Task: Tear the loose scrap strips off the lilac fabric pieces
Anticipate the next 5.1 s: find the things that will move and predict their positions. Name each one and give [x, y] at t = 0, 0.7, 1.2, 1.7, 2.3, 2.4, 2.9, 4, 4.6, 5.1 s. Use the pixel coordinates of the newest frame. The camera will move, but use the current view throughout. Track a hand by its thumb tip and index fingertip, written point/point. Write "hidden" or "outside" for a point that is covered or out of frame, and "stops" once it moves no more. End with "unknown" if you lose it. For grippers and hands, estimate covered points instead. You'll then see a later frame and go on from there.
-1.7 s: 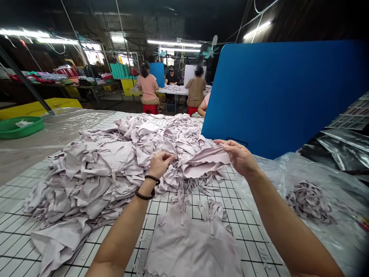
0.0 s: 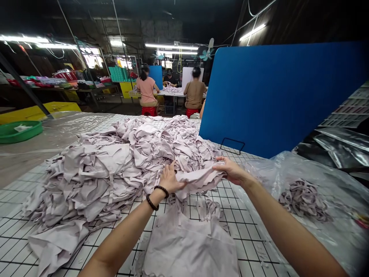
lilac fabric bra top with scalloped hem: [199, 180] [203, 177] [189, 169] [188, 182] [187, 179] [193, 164] [214, 141] [195, 253] [200, 252] [192, 252]
left hand: [185, 183]/[177, 165] [189, 190]/[185, 187] [175, 159]/[175, 161] [169, 160]/[168, 165] [163, 150]/[161, 158] [163, 142]/[162, 149] [181, 110]/[179, 120] [150, 258]/[155, 262] [202, 267]/[206, 267] [225, 245]/[224, 236]
right hand: [213, 168]/[216, 159] [218, 163]/[217, 162] [217, 178]/[213, 176] [213, 180]/[210, 177] [216, 179]/[220, 182] [226, 162]/[228, 165] [255, 132]/[260, 129] outside [224, 213]/[224, 219] [219, 183]/[222, 187]

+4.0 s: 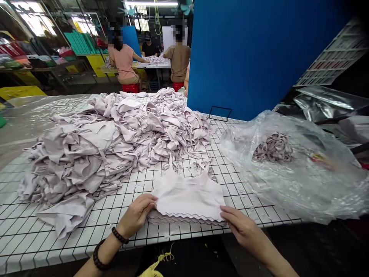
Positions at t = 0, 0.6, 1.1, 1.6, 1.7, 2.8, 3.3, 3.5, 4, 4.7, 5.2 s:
lilac fabric bra top with scalloped hem: [189, 197] [191, 193] [186, 195] [187, 189] [185, 188] [182, 194] [185, 197] [187, 197] [189, 196] [187, 196] [185, 198]
left hand: [152, 206]/[157, 208] [193, 202]/[196, 202] [211, 187]/[212, 183] [206, 180]/[211, 182] [203, 177]/[211, 181] [202, 177]/[211, 182] [202, 174]/[207, 179] [206, 180]/[208, 186] [199, 190]/[195, 185] [198, 189]/[197, 191] [198, 190]/[197, 191]
right hand: [231, 222]/[219, 215] [211, 165]/[211, 171] [207, 146]/[210, 149] [218, 134]/[215, 137] [217, 135]/[216, 141] [219, 136]/[217, 135] [208, 172]/[199, 169] [208, 180]/[199, 177] [208, 186]/[209, 189] [201, 185]/[201, 188] [201, 186]/[202, 189]

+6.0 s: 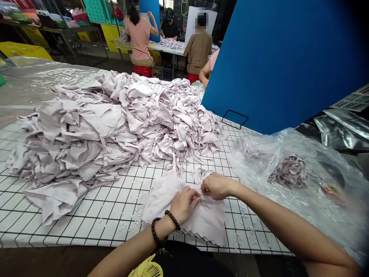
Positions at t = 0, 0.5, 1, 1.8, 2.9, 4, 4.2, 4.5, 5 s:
left hand: [200, 199]/[200, 198] [201, 199]/[199, 200] [191, 188]/[188, 181] [166, 172]/[176, 169] [172, 194]/[170, 189] [172, 193]/[170, 192] [170, 190]/[168, 186] [167, 179]/[166, 173] [181, 155]/[182, 144]
right hand: [207, 194]/[206, 196] [209, 191]/[206, 192] [174, 160]/[178, 161] [177, 163]/[170, 160] [174, 187]/[174, 191] [179, 188]/[175, 189] [182, 158]/[177, 154] [191, 141]/[192, 141] [193, 152]/[194, 151]

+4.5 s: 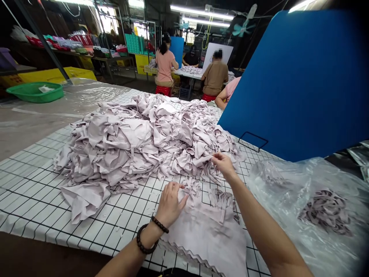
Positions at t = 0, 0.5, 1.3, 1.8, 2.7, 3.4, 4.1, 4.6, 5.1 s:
lilac fabric bra top with scalloped hem: [203, 163] [205, 167] [203, 166] [240, 153] [264, 134] [264, 142] [248, 154] [242, 143] [220, 173]
left hand: [186, 195]/[185, 188] [198, 172]/[200, 161] [198, 157]/[200, 150] [233, 168]/[230, 149] [240, 149]/[239, 140] [238, 174]/[224, 171] [292, 113]/[266, 132] [253, 104]/[241, 117] [243, 131]/[230, 126]
right hand: [211, 159]/[211, 159] [212, 170]/[213, 169] [208, 162]/[210, 164] [265, 136]/[252, 134] [308, 118]/[302, 121] [306, 129]/[302, 127] [254, 145]/[261, 142] [265, 135]/[260, 137] [238, 146]/[239, 141]

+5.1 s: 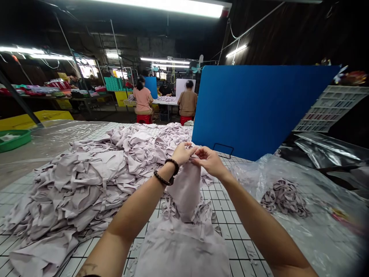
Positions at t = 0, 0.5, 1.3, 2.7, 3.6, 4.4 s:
lilac fabric bra top with scalloped hem: [187, 187] [195, 188] [191, 166] [189, 176] [185, 258] [188, 257]
right hand: [193, 160]/[195, 156] [203, 153]/[205, 156] [221, 150]/[222, 149] [220, 163]/[224, 164] outside [220, 210]/[216, 206]

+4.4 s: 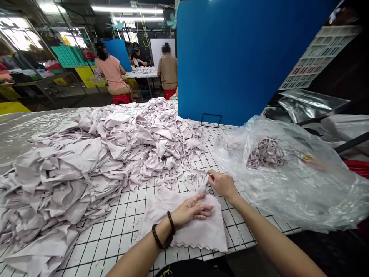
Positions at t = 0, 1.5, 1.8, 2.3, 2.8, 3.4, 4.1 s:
left hand: [205, 204]/[206, 196] [197, 191]/[198, 193] [200, 192]/[199, 197] [196, 210]/[192, 206] [196, 209]/[194, 209] stops
right hand: [211, 176]/[207, 173] [201, 183]/[190, 180] [197, 195]/[193, 193] [198, 199]/[198, 202] [196, 203]/[196, 207] [195, 204]/[195, 208] [200, 208]/[201, 211]

